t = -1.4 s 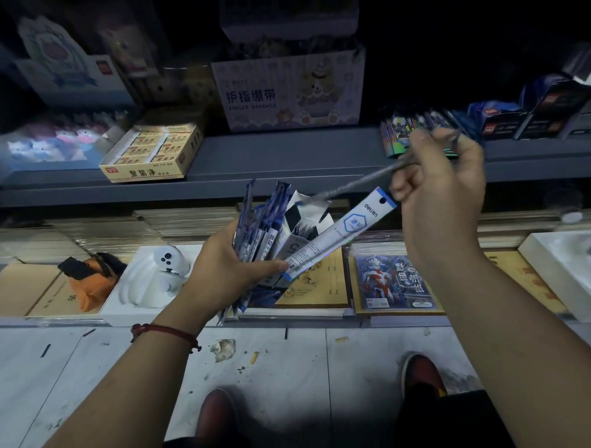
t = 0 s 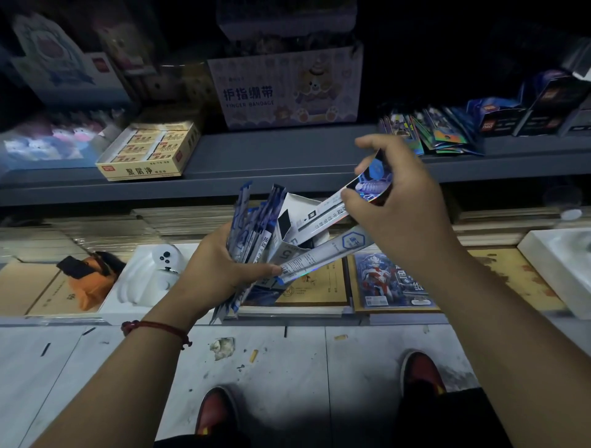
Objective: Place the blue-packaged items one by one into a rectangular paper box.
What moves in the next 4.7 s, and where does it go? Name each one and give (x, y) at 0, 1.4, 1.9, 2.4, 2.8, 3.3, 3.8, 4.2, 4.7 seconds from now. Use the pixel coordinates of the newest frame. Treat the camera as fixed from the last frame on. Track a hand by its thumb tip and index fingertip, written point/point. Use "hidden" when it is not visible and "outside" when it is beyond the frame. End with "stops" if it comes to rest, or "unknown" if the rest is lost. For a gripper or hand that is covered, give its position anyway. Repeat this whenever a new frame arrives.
small rectangular paper box: (284, 248) (290, 246) (293, 248) (278, 237) (281, 237) (281, 244) (289, 252) (292, 261) (290, 256)
bunch of blue refill packets: (251, 236) (263, 232) (267, 233) (239, 224) (240, 222) (243, 224) (251, 228) (258, 232) (253, 231)
blue and white refill packet: (334, 205) (318, 230) hidden hidden hidden hidden hidden hidden hidden
blue and white refill packet: (331, 251) (308, 267) (311, 268) (325, 235) (325, 232) (363, 202) (372, 193) (352, 189) (369, 188)
left hand: (282, 270)/(261, 239) (292, 269)/(271, 235) (293, 270)/(271, 238) (276, 254)/(251, 240) (279, 255)/(251, 238) (277, 255)/(256, 234) (284, 266)/(264, 235) stops
right hand: (348, 191)/(359, 147) (306, 225)/(303, 223) (310, 230)/(310, 244) (341, 179)/(365, 178) (338, 210)/(344, 211) (403, 169)/(394, 150) (420, 164)/(399, 155) (407, 154)/(390, 139) (432, 146)/(415, 126)

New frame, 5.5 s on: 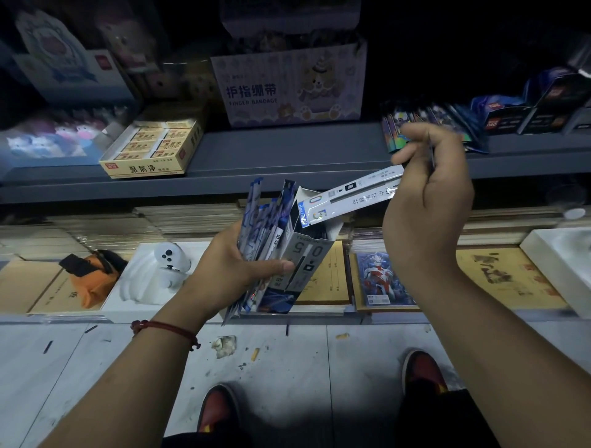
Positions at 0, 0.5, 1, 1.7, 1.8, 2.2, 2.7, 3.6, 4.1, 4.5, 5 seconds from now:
small rectangular paper box: (298, 257) (299, 263) (298, 251) (291, 255) (289, 258) (290, 252) (292, 257) (300, 248) (290, 238) (290, 238) (295, 237)
bunch of blue refill packets: (263, 231) (265, 234) (265, 227) (262, 225) (264, 225) (256, 216) (263, 223) (258, 223) (244, 214) (249, 214) (254, 215)
blue and white refill packet: (362, 192) (346, 199) (366, 266) (359, 282) (360, 282) (364, 286) (365, 286) (375, 191) (354, 184) (362, 187) (361, 189)
left hand: (293, 266)/(273, 241) (297, 268)/(281, 236) (292, 262)/(274, 232) (291, 260)/(270, 233) (289, 260)/(267, 230) (290, 254)/(269, 210) (294, 256)/(278, 210) (293, 257)/(275, 220) (283, 245)/(262, 213) (283, 252)/(265, 217) (286, 251)/(266, 219)
right hand: (421, 161)/(404, 134) (401, 167)/(383, 137) (361, 185)/(334, 184) (308, 235)/(278, 213) (305, 235)/(277, 217) (304, 229)/(281, 213) (305, 232)/(282, 213) (417, 166)/(432, 115) (370, 159)/(392, 150) (373, 162)/(389, 127) (370, 166)/(380, 152)

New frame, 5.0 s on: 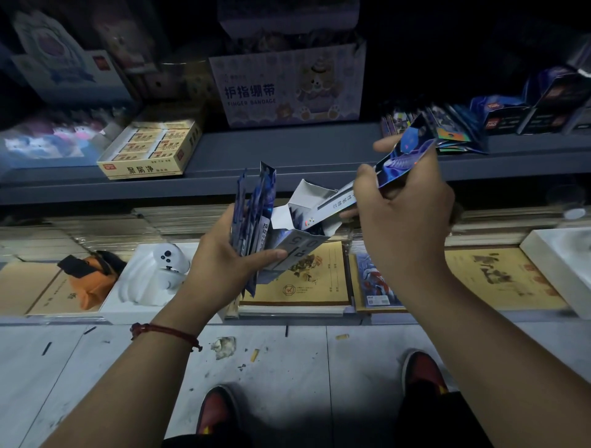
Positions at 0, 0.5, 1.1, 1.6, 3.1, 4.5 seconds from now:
small rectangular paper box: (294, 238) (290, 237) (298, 241) (299, 241) (311, 249) (296, 245)
bunch of blue refill packets: (253, 216) (250, 216) (265, 219) (268, 219) (279, 225) (258, 221)
blue and white refill packet: (360, 189) (331, 201) (312, 224) (312, 223) hidden hidden
left hand: (285, 253)/(265, 220) (281, 249)/(260, 214) (295, 255)/(271, 217) (297, 255)/(273, 216) (301, 264)/(286, 222) (288, 254)/(271, 220)
right hand: (369, 167)/(379, 153) (343, 186)/(348, 176) (319, 220)/(317, 219) (324, 221)/(323, 229) (325, 189)/(324, 200) (392, 145)/(387, 177)

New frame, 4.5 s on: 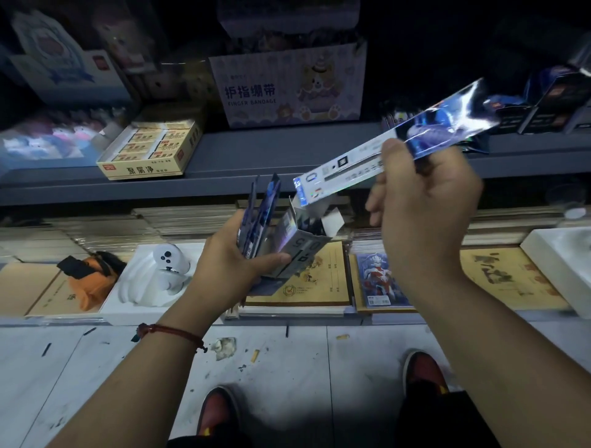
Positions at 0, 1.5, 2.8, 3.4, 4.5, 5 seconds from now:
small rectangular paper box: (297, 245) (300, 237) (312, 239) (309, 248) (298, 244) (293, 237)
bunch of blue refill packets: (259, 222) (269, 221) (286, 226) (281, 233) (266, 226) (259, 218)
blue and white refill packet: (392, 150) (317, 217) hidden hidden hidden hidden
left hand: (289, 255)/(272, 220) (295, 254)/(278, 229) (302, 259)/(289, 229) (298, 264)/(288, 231) (288, 253)/(272, 224) (285, 247)/(268, 221)
right hand: (394, 145)/(389, 177) (315, 213)/(317, 222) (331, 223)/(318, 225) (306, 203)/(312, 222) (376, 151)/(373, 182) (385, 150)/(379, 177)

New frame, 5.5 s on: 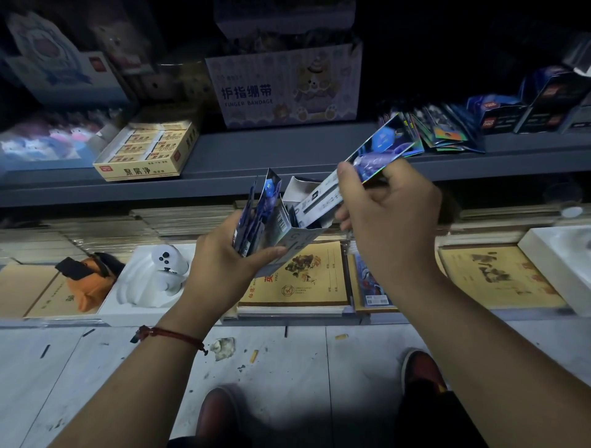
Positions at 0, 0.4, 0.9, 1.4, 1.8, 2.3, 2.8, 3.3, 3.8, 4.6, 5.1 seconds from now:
small rectangular paper box: (292, 235) (293, 234) (299, 237) (302, 237) (303, 236) (304, 233) (302, 232) (308, 226) (295, 227) (311, 245) (308, 248)
bunch of blue refill packets: (257, 217) (260, 218) (271, 224) (273, 223) (275, 224) (277, 221) (272, 221) (278, 220) (264, 217) (280, 233) (270, 233)
blue and white refill packet: (349, 177) (318, 204) (309, 226) (311, 226) hidden hidden hidden hidden hidden hidden hidden
left hand: (283, 246)/(265, 217) (284, 248)/(268, 218) (290, 256)/(276, 224) (292, 255)/(278, 224) (292, 255)/(277, 224) (298, 253)/(278, 224) (293, 254)/(275, 224) (298, 251)/(281, 221) (288, 251)/(272, 220) (297, 265)/(284, 232) (296, 264)/(284, 227)
right hand: (343, 163)/(349, 192) (331, 192)/(336, 208) (318, 214)/(314, 221) (320, 216)/(314, 220) (324, 219)/(313, 230) (315, 214)/(310, 222) (313, 232)/(299, 243) (306, 266)/(301, 266) (318, 225)/(299, 204) (313, 201)/(317, 221) (332, 170)/(335, 195)

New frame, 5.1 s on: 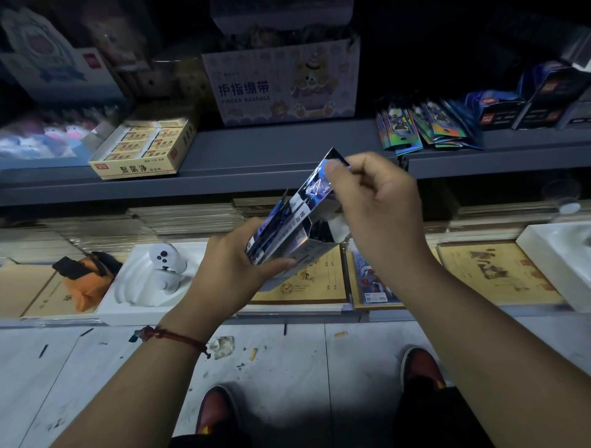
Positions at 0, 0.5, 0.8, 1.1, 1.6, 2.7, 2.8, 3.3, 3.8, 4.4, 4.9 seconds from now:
small rectangular paper box: (307, 246) (294, 240) (289, 233) (290, 233) (291, 230) (299, 229) (301, 230) (305, 239) (305, 234) (304, 233) (298, 231)
bunch of blue refill packets: (268, 231) (255, 224) (251, 223) (252, 223) (252, 221) (266, 225) (268, 226) (277, 233) (278, 232) (278, 232) (272, 228)
blue and white refill packet: (301, 207) (356, 168) (392, 157) (368, 166) (322, 188) (313, 222) hidden hidden hidden hidden hidden
left hand: (295, 261)/(282, 225) (284, 250)/(270, 218) (283, 245)/(268, 218) (285, 247)/(271, 217) (285, 245)/(268, 213) (290, 253)/(273, 221) (292, 252)/(276, 223) (293, 261)/(283, 229) (297, 258)/(284, 227) (296, 260)/(281, 228) (293, 254)/(279, 222)
right hand: (330, 167)/(333, 192) (374, 150)/(367, 160) (414, 143)/(407, 148) (385, 149)/(380, 158) (312, 193)/(323, 206) (320, 211)/(317, 211) (319, 216)/(313, 214) (318, 229)/(308, 222) (312, 231)/(306, 226) (310, 246)/(288, 237) (307, 230)/(293, 223)

